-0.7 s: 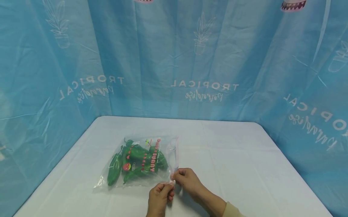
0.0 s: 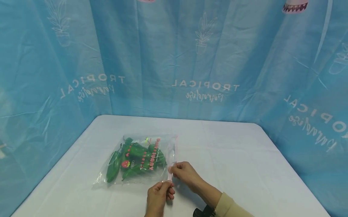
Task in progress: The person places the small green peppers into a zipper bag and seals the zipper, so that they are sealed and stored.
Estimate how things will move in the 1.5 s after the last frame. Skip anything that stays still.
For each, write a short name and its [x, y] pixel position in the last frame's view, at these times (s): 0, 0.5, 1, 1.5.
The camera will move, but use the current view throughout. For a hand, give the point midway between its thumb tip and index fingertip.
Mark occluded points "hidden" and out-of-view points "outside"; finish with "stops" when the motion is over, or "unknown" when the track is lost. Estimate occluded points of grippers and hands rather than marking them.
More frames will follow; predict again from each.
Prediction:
right hand: [168, 171] [168, 169] [171, 148] [171, 141]

